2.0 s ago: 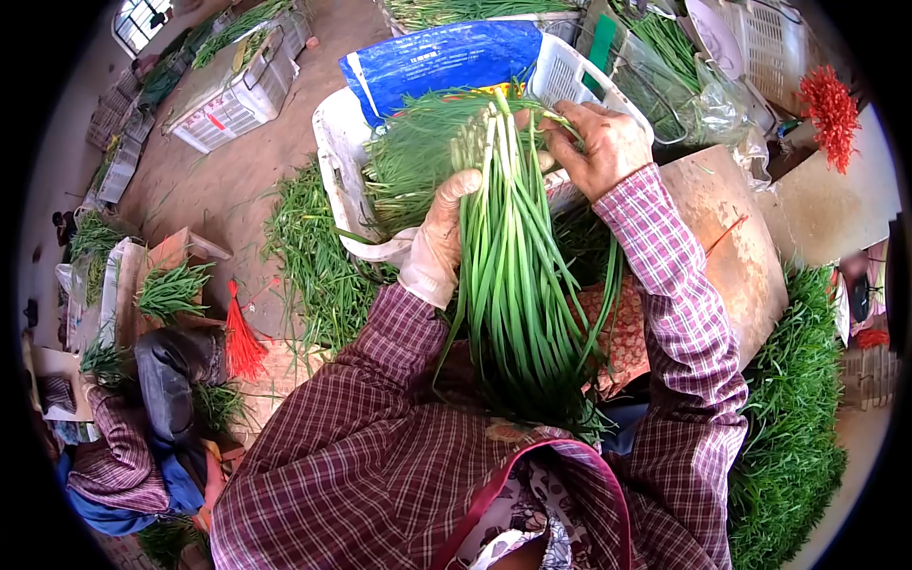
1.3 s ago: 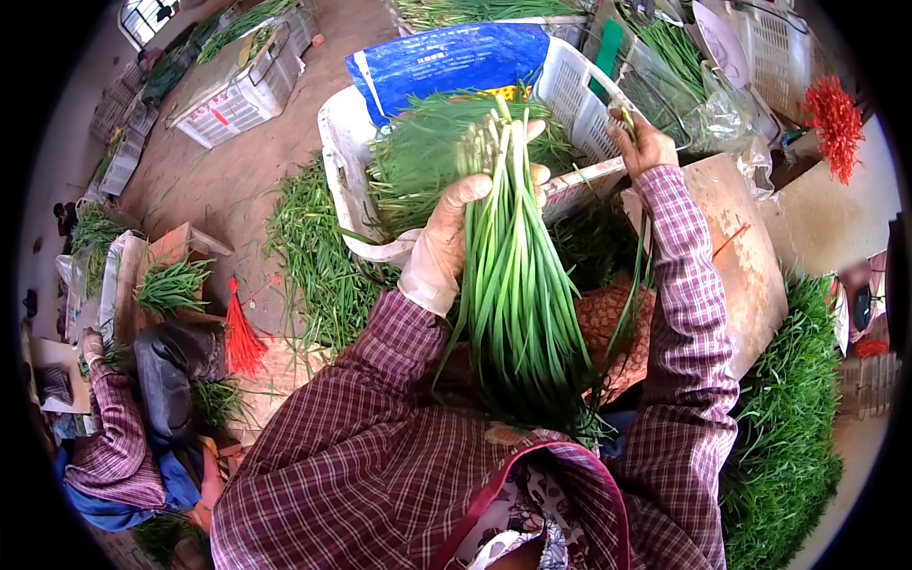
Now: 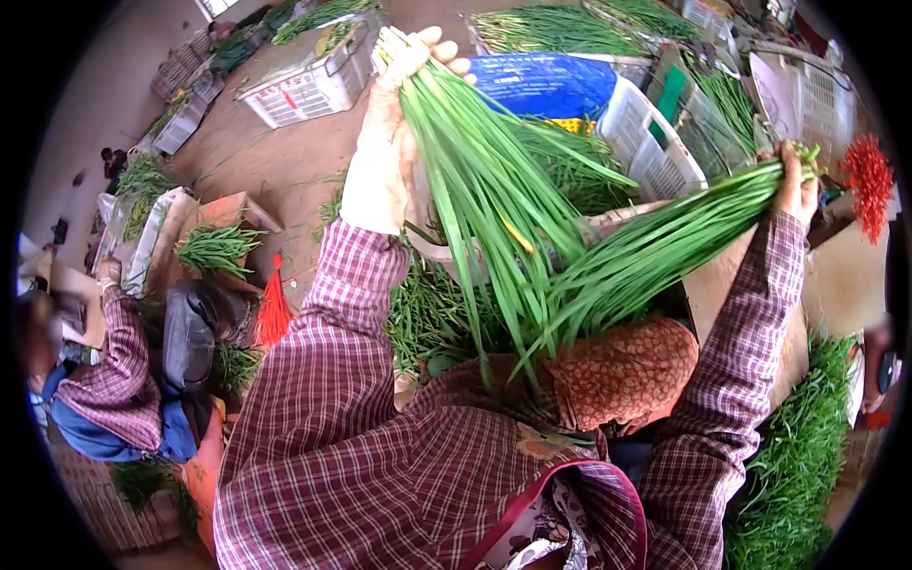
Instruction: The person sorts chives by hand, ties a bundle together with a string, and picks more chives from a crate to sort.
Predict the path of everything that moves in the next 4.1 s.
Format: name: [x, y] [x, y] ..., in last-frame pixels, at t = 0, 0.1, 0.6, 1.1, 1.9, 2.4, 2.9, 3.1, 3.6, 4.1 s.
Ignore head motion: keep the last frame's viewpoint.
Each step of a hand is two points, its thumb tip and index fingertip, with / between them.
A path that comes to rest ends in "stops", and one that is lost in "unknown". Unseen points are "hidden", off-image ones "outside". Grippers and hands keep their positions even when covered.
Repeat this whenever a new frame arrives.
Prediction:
bunch of green chives: [477, 178] [463, 151] [477, 164] [445, 166] [532, 211] [568, 250] [570, 246] [562, 244] [570, 233] [547, 191]
smaller handful of green chives: [670, 235] [679, 220] [566, 200] [594, 203] [615, 211] hidden hidden hidden hidden hidden
left hand: [427, 55]/[438, 40] [407, 39]/[418, 22] [475, 34]/[490, 19] [501, 84]/[512, 64] [565, 84]/[571, 76] [580, 132]/[597, 128] [599, 126]/[615, 118] [584, 114]/[598, 110] [591, 109]/[601, 96] [533, 65]/[544, 48]
right hand: [776, 141]/[779, 136] [761, 123]/[767, 116] [502, 94]/[525, 65] [526, 110]/[530, 93] [613, 64]/[594, 58] [580, 115]/[578, 74] [624, 87]/[626, 80] [589, 152]/[620, 133] [620, 96]/[631, 93] [641, 150]/[650, 144]

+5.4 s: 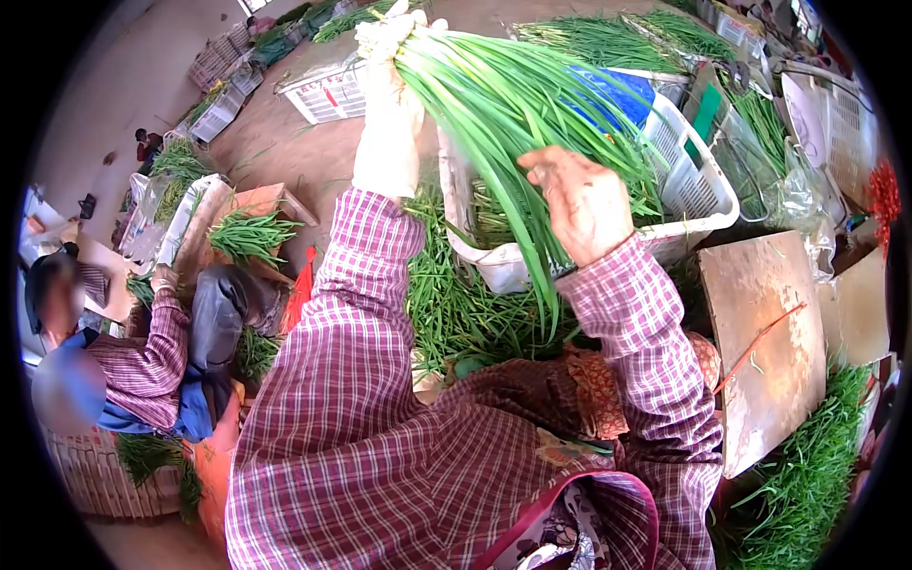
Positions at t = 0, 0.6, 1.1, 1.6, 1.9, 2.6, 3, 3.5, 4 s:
bunch of green chives: [506, 114] [502, 126] [526, 173] [525, 181] [508, 141] [489, 134] [477, 144] [523, 155] [509, 165]
left hand: [405, 23]/[405, 5] [435, 35]/[435, 16] [519, 50]/[516, 31] [485, 53]/[498, 39] [394, 29]/[401, 12] [358, 53]/[358, 39] [381, 54]/[387, 32] [502, 53]/[491, 29] [446, 66]/[446, 42]
right hand: [547, 171]/[538, 162] [551, 135]/[555, 129] [664, 75]/[665, 74] [708, 101]/[706, 93] [622, 158]/[613, 157] [539, 195]/[536, 176] [570, 175]/[572, 172] [665, 183]/[669, 179] [660, 248]/[651, 243]

